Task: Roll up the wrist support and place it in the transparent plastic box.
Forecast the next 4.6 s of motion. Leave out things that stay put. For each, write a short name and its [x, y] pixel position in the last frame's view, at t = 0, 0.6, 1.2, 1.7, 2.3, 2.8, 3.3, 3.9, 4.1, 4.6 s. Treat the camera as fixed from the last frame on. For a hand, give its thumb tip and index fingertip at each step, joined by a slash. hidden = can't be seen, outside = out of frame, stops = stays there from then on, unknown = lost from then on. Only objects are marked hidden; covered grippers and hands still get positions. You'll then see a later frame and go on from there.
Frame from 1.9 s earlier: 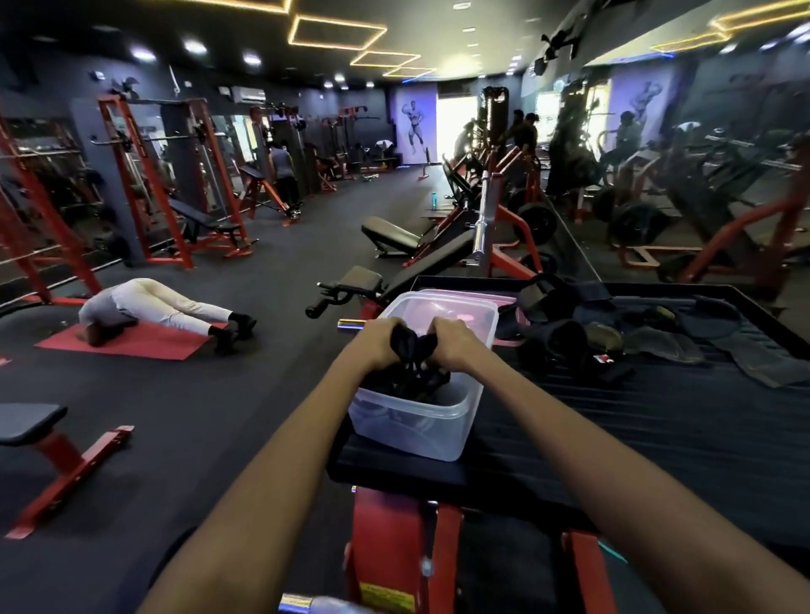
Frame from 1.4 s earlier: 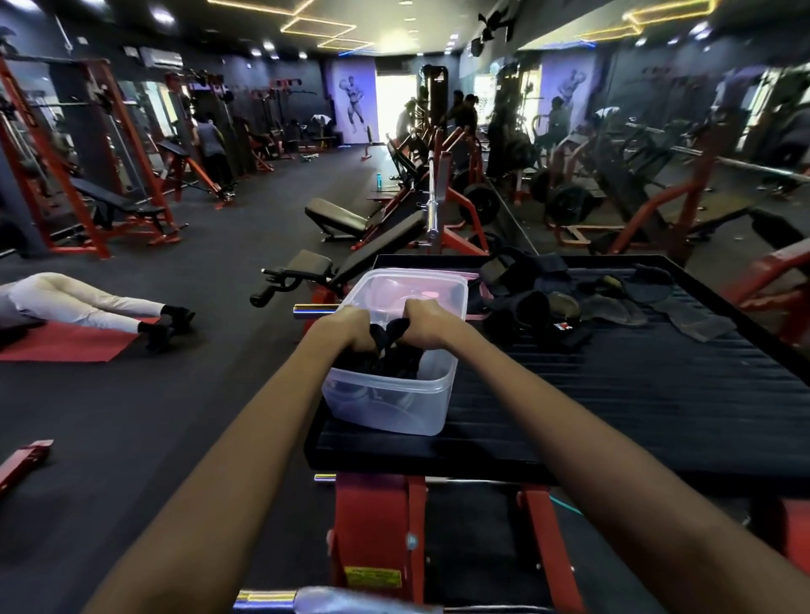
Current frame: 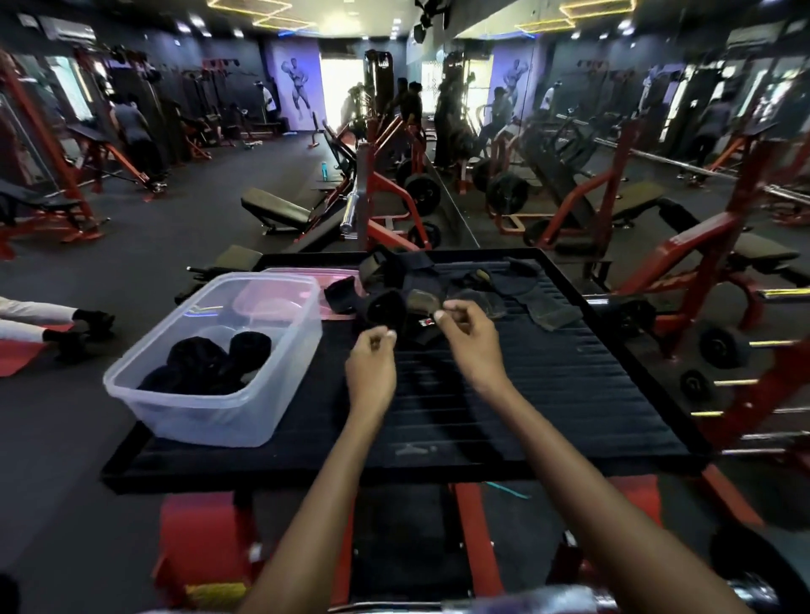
black and olive wrist support: [453, 301] [453, 301] [498, 285] [480, 407] [489, 397] [492, 398] [483, 394] [416, 405] [403, 402] [397, 393]
black and olive wrist support: [525, 294] [525, 294] [525, 294] [525, 294] [525, 289] [536, 296] [570, 366] stops
left hand: [391, 336]/[390, 333] [422, 370]/[392, 355] [423, 369]/[394, 356] [459, 358]/[469, 353] [472, 372]/[469, 367] [472, 369]/[462, 379] [471, 366]/[452, 390] [421, 410]/[385, 405] [383, 404]/[362, 381] [358, 396]/[349, 371]
right hand: [442, 317]/[444, 311] [423, 306]/[429, 289] [527, 272]/[519, 265] [455, 381]/[462, 383] [481, 292]/[480, 276] [510, 295]/[492, 278] [514, 371]/[496, 341] [398, 386]/[405, 366] [403, 350]/[408, 346] [437, 292]/[435, 293]

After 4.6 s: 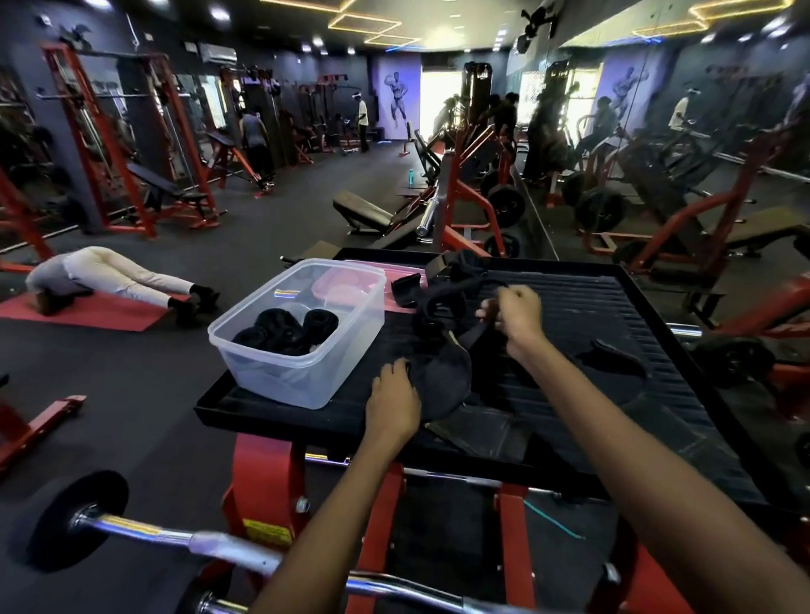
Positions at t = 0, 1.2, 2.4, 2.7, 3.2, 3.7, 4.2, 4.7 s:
black and olive wrist support: [445, 386] [437, 392] [412, 378] [429, 378] [428, 376] [425, 375] [421, 375] [431, 378]
left hand: [408, 381]/[403, 358] [416, 369]/[390, 364] [431, 388]/[394, 368] [429, 376]/[394, 362] [405, 368]/[376, 352] [390, 387]/[375, 362] [399, 379]/[387, 355] [412, 378]/[395, 344]
right hand: [497, 294]/[495, 294] [472, 437]/[505, 419] [423, 381]/[415, 368] [497, 318]/[488, 302] [505, 302]/[508, 297] [457, 328]/[427, 311] [424, 337]/[417, 326] [405, 349]/[405, 349]

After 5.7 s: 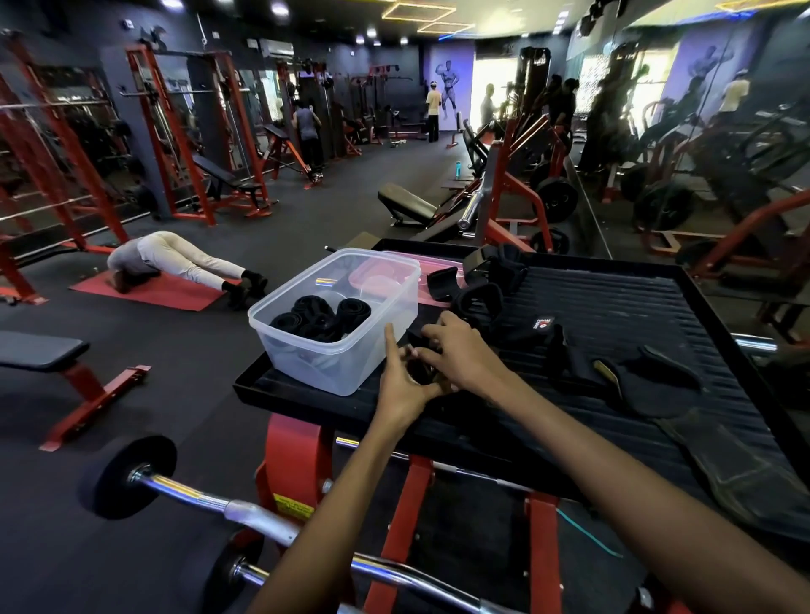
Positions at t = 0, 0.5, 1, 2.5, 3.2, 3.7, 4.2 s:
black and olive wrist support: [434, 370] [454, 360] [459, 371] [444, 363] [441, 359] [437, 349] [440, 357]
left hand: [459, 390]/[399, 328] [465, 384]/[436, 340] [454, 360]/[437, 349] [421, 336]/[440, 340] [424, 333]/[438, 336] [401, 342]/[416, 336] [441, 389]/[416, 333]
right hand: [416, 349]/[422, 341] [451, 318]/[453, 318] [518, 326]/[512, 324] [452, 350]/[436, 351] [461, 314]/[429, 335] [435, 367]/[444, 342] [440, 362]/[463, 322]

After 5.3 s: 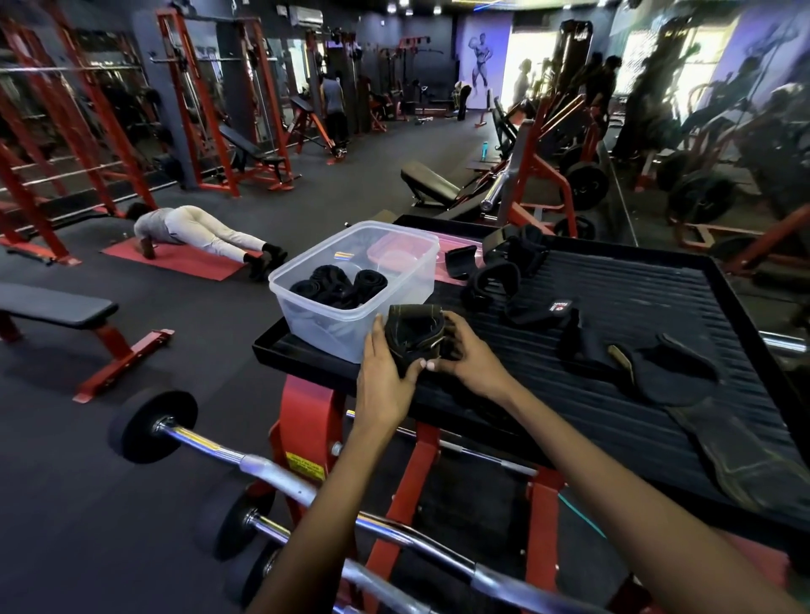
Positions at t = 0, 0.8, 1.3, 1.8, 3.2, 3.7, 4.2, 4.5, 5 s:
black and olive wrist support: [419, 337] [416, 347] [399, 328] [404, 336] [403, 343] stops
black and olive wrist support: [683, 390] [683, 390] [683, 390] [683, 390] [609, 373] [599, 366] [620, 393] [622, 390] [613, 377]
left hand: [423, 359]/[379, 312] [468, 346]/[478, 311] [399, 337]/[373, 302] [400, 358]/[370, 318] [543, 327]/[533, 323] [526, 349]/[512, 325] [581, 356]/[571, 352] [590, 373]/[562, 361] [582, 383]/[578, 358]
right hand: [426, 371]/[435, 317] [504, 372]/[501, 332] [407, 371]/[409, 331] [422, 364]/[415, 327] [571, 382]/[576, 370] [582, 362]/[594, 342] [660, 413]/[709, 411] [664, 420]/[696, 427] [650, 370]/[627, 359]

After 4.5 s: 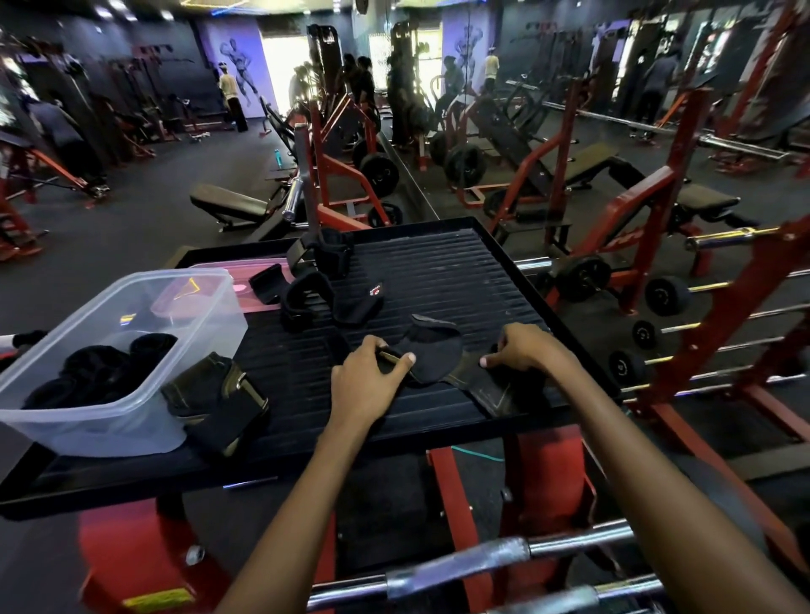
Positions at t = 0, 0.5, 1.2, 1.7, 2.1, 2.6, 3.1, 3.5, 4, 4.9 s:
black and olive wrist support: [439, 354] [428, 347] [415, 341] [402, 347] [403, 345] [403, 336] [422, 342] [425, 345] [397, 347] [391, 362]
left hand: [410, 352]/[387, 350] [408, 363]/[398, 342] [398, 346]/[375, 331] [375, 335]/[376, 343] [358, 324]/[368, 330] [371, 343]/[382, 332] [401, 342]/[404, 362] [398, 350]/[392, 341] [377, 333]/[371, 325] [361, 341]/[349, 324]
right hand: [478, 364]/[499, 359] [454, 328]/[436, 325] [407, 341]/[404, 327] [421, 348]/[392, 322] [382, 357]/[363, 338] [417, 302]/[398, 283] [433, 282]/[428, 291] [451, 300]/[447, 294] [424, 307]/[419, 291] [379, 315]/[377, 316]

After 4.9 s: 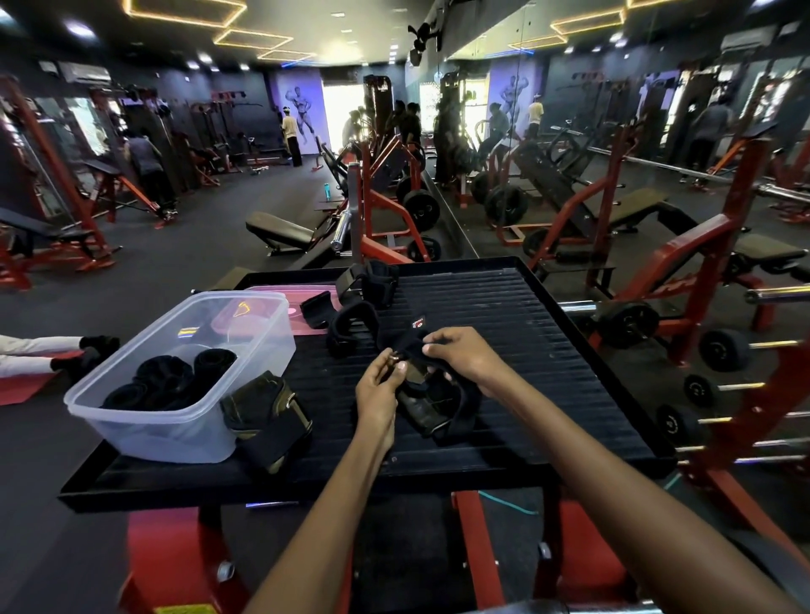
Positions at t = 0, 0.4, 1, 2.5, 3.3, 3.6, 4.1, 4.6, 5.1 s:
black and olive wrist support: [434, 395] [434, 391] [431, 396] [404, 375] [381, 363] [401, 360] [389, 356] [401, 353] [396, 352]
left hand: [405, 372]/[394, 353] [408, 370]/[401, 336] [405, 372]/[380, 337] [378, 386]/[381, 352] [366, 378]/[356, 352] [379, 372]/[369, 347] [367, 373]/[369, 355] [384, 380]/[396, 366] [387, 385]/[381, 358]
right hand: [425, 347]/[422, 347] [421, 338]/[423, 342] [401, 338]/[400, 338] [479, 329]/[477, 321] [455, 384]/[444, 376] [436, 387]/[427, 384] [429, 373]/[413, 366] [423, 368]/[418, 364] [417, 358]/[402, 357]

